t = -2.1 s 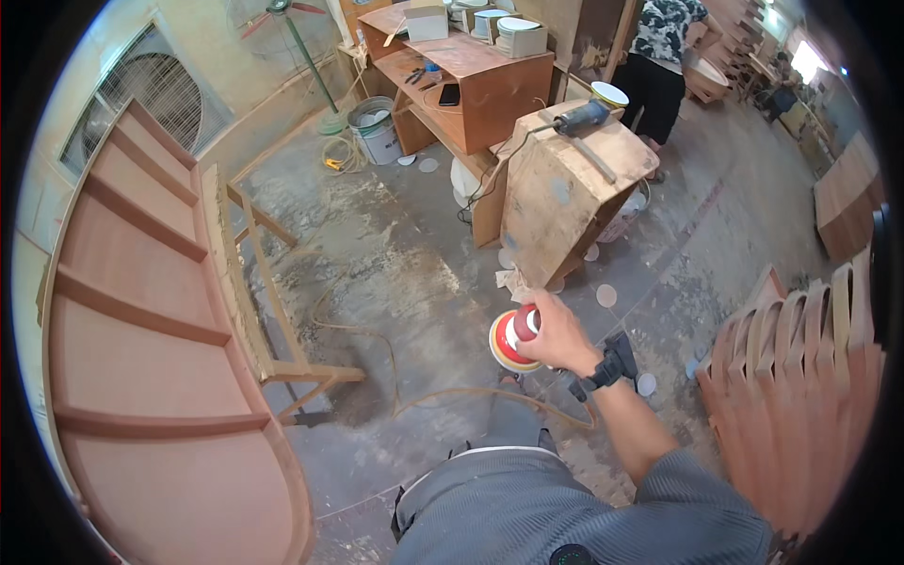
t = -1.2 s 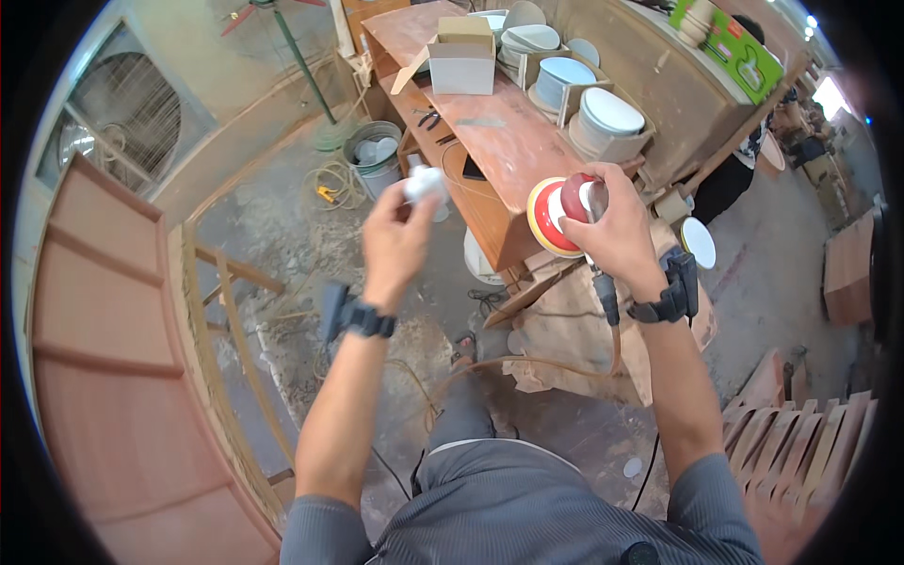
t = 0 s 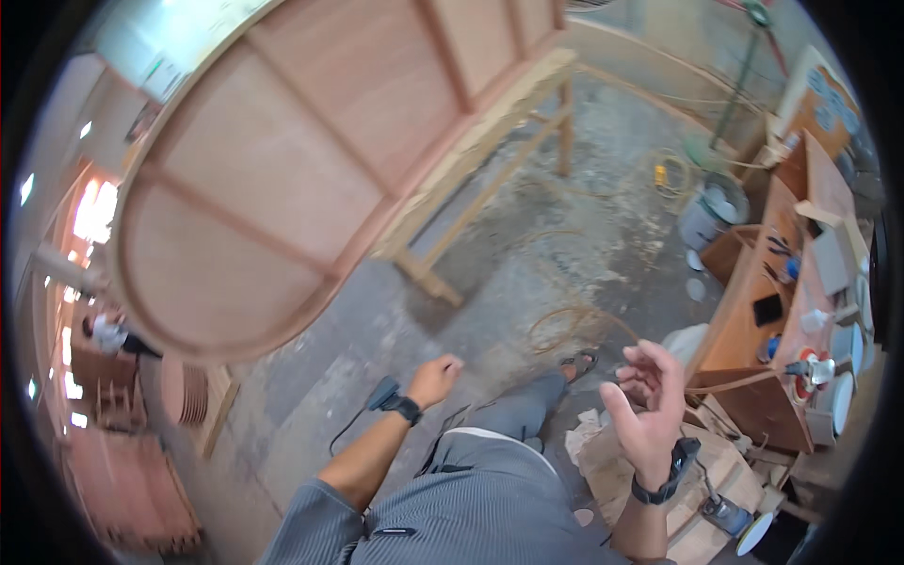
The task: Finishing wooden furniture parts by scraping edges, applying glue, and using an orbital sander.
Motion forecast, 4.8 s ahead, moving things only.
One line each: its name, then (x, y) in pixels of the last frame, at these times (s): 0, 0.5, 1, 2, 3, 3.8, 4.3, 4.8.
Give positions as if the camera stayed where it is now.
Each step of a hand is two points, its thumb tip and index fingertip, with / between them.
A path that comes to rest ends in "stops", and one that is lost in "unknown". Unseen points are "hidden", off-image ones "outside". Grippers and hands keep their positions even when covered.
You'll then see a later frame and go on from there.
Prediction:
blue metal scraper blade: hidden hidden hidden (310, 166) (247, 299) (310, 435) (336, 411) (354, 312)
large oval wooden tabletop with ribs: (332, 141) (332, 141) (332, 141) (332, 141) (332, 141) (293, 276) (291, 205) (324, 177)
left hand: (459, 370)/(458, 372) (330, 484)/(330, 482) (278, 469)/(283, 472) (307, 179)/(304, 174) (247, 287)/(249, 288) (85, 245)/(75, 208) (127, 210)/(139, 157) (198, 172)/(212, 171)
right hand: (612, 390)/(647, 349) (433, 427)/(440, 398) (373, 428)/(384, 425) (316, 469)/(324, 477) (257, 323)/(255, 323) (298, 428)/(297, 422) (321, 408)/(324, 400) (328, 313)/(337, 309)

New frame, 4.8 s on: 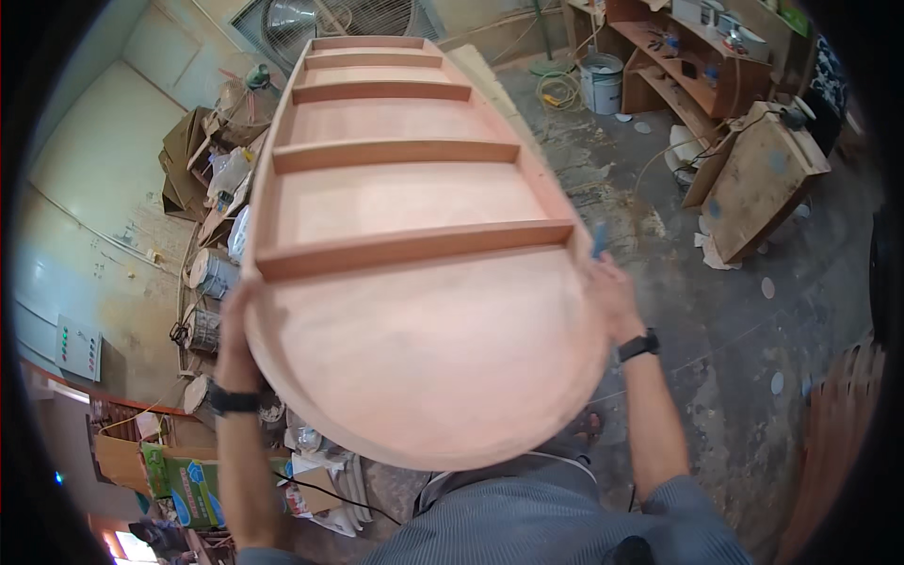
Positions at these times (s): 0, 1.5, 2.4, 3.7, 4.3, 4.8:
blue metal scraper blade: (599, 240) (605, 295) (622, 388) (524, 442) (533, 455) (552, 446)
large oval wooden tabletop with ribs: (410, 212) (461, 242) (455, 255) (488, 385) stops
left hand: (249, 280)/(266, 280) (336, 309)/(347, 313) (539, 390)/(543, 350) (513, 445)/(516, 433) (522, 465)/(524, 457) (488, 456)/(491, 451)
right hand: (589, 264)/(581, 264) (583, 316)/(582, 326) (602, 396)/(597, 395) (532, 457)/(539, 449) (543, 465)/(549, 459) (552, 461)/(557, 451)

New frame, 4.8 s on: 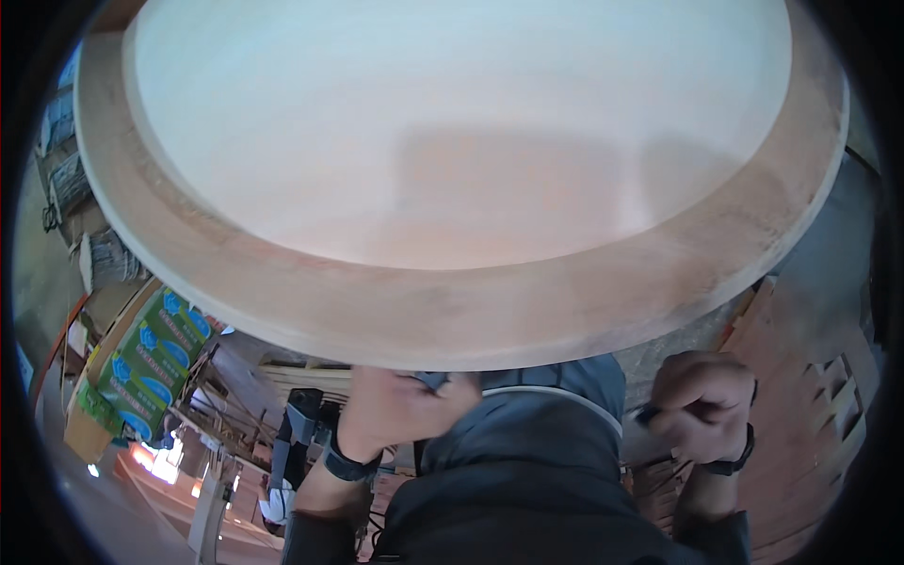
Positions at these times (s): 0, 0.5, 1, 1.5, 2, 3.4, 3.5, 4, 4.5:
blue metal scraper blade: (648, 415) (620, 433) (719, 401) (765, 337) (766, 334) (740, 372) (739, 368) (732, 341) (787, 321)
left hand: (489, 372)/(494, 362) (592, 450)/(596, 394) (603, 466)/(616, 428) (627, 332)/(710, 246) (628, 321)/(713, 243) (681, 361)/(719, 278) (723, 403)/(765, 321) (729, 360)/(720, 312) (786, 181)/(740, 211)
right hand: (632, 433)/(645, 414) (619, 433)/(628, 413) (703, 414)/(710, 387) (771, 329)/(766, 325) (771, 330)/(780, 329) (712, 382)/(724, 333) (700, 380)/(722, 330) (715, 403)/(757, 363) (788, 272)/(766, 259)

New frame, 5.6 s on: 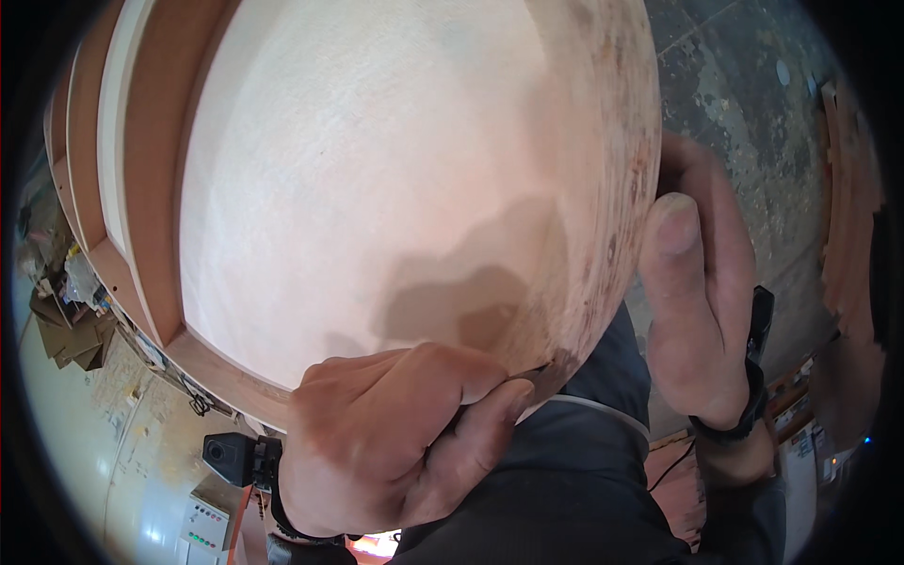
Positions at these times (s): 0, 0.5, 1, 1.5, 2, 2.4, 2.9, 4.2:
blue metal scraper blade: (520, 376) (527, 381) (533, 386) (511, 386) (525, 378) (536, 372) (549, 364) (543, 381)
left hand: (523, 387)/(481, 396) (520, 416)/(509, 410) (528, 391)/(501, 405) (514, 391)/(479, 399) (531, 390)/(501, 390) (534, 385)/(504, 398) (532, 391)/(502, 379) (541, 378)/(517, 395)
right hand: (683, 219)/(614, 140) (659, 227)/(600, 168) (652, 231)/(602, 181) (654, 234)/(611, 166) (662, 233)/(610, 163) (648, 247)/(600, 177) (669, 234)/(610, 160) (658, 243)/(605, 181)

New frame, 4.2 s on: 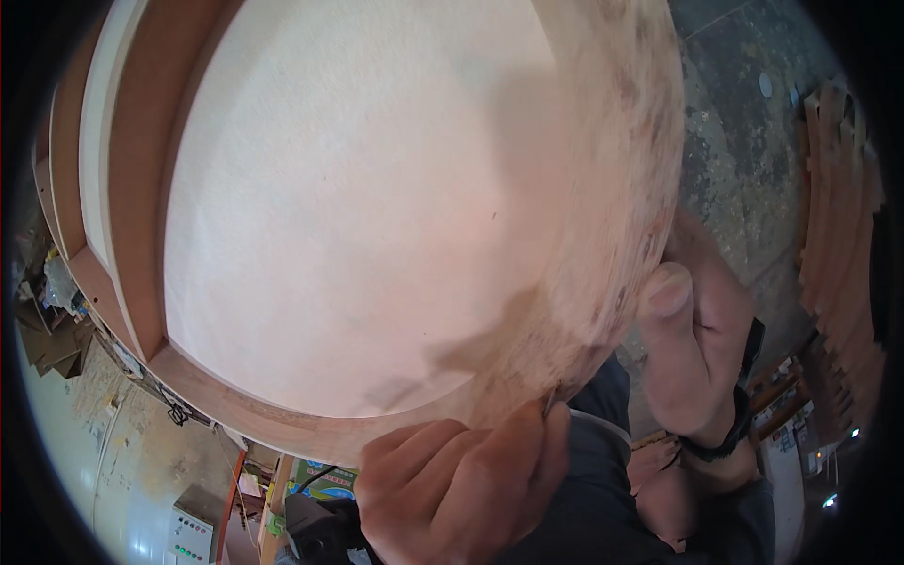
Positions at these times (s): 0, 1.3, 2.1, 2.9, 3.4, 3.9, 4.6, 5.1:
blue metal scraper blade: (549, 401) (501, 474) (747, 397) (661, 397) (681, 386) (675, 326) (669, 382) (666, 351)
left hand: (546, 398)/(527, 417) (447, 467)/(443, 431) (592, 430)/(575, 346) (466, 424)/(447, 399) (464, 428)/(452, 399) (462, 426)/(454, 407) (449, 427)/(446, 404) (468, 430)/(453, 410)
right hand: (662, 284)/(605, 213) (628, 377)/(625, 345) (774, 389)/(700, 369) (598, 362)/(623, 372) (613, 337)/(643, 375) (633, 319)/(629, 351) (601, 352)/(628, 384) (616, 333)/(609, 370)

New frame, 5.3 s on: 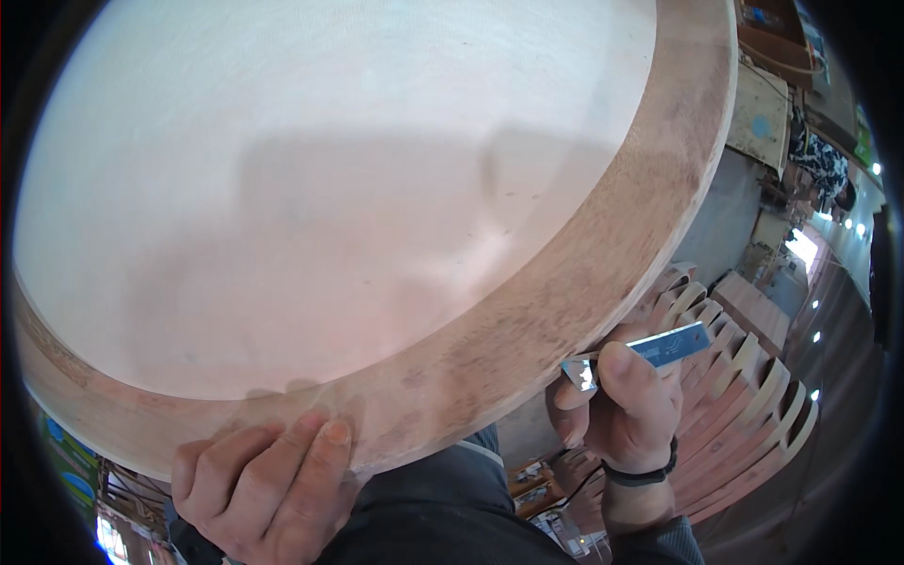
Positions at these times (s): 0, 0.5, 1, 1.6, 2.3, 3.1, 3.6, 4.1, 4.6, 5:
blue metal scraper blade: (644, 353) (648, 393) (675, 382) (650, 382) (642, 349) (712, 289) (802, 177) hidden hidden hidden
left hand: (319, 468)/(332, 430) (322, 480)/(329, 429) (411, 406)/(511, 367) (443, 424)/(574, 360) (418, 400)/(538, 335) (559, 337)/(636, 242) (635, 264)/(684, 162) (671, 206)/(675, 138) (716, 119)/(668, 112) (736, 37)/outside
right hand: (623, 343)/(573, 385) (614, 383)/(580, 386) (646, 366)/(609, 390) (620, 368)/(590, 383) (621, 339)/(594, 349) (695, 273)/(661, 291) (773, 161)/(751, 160) unknown

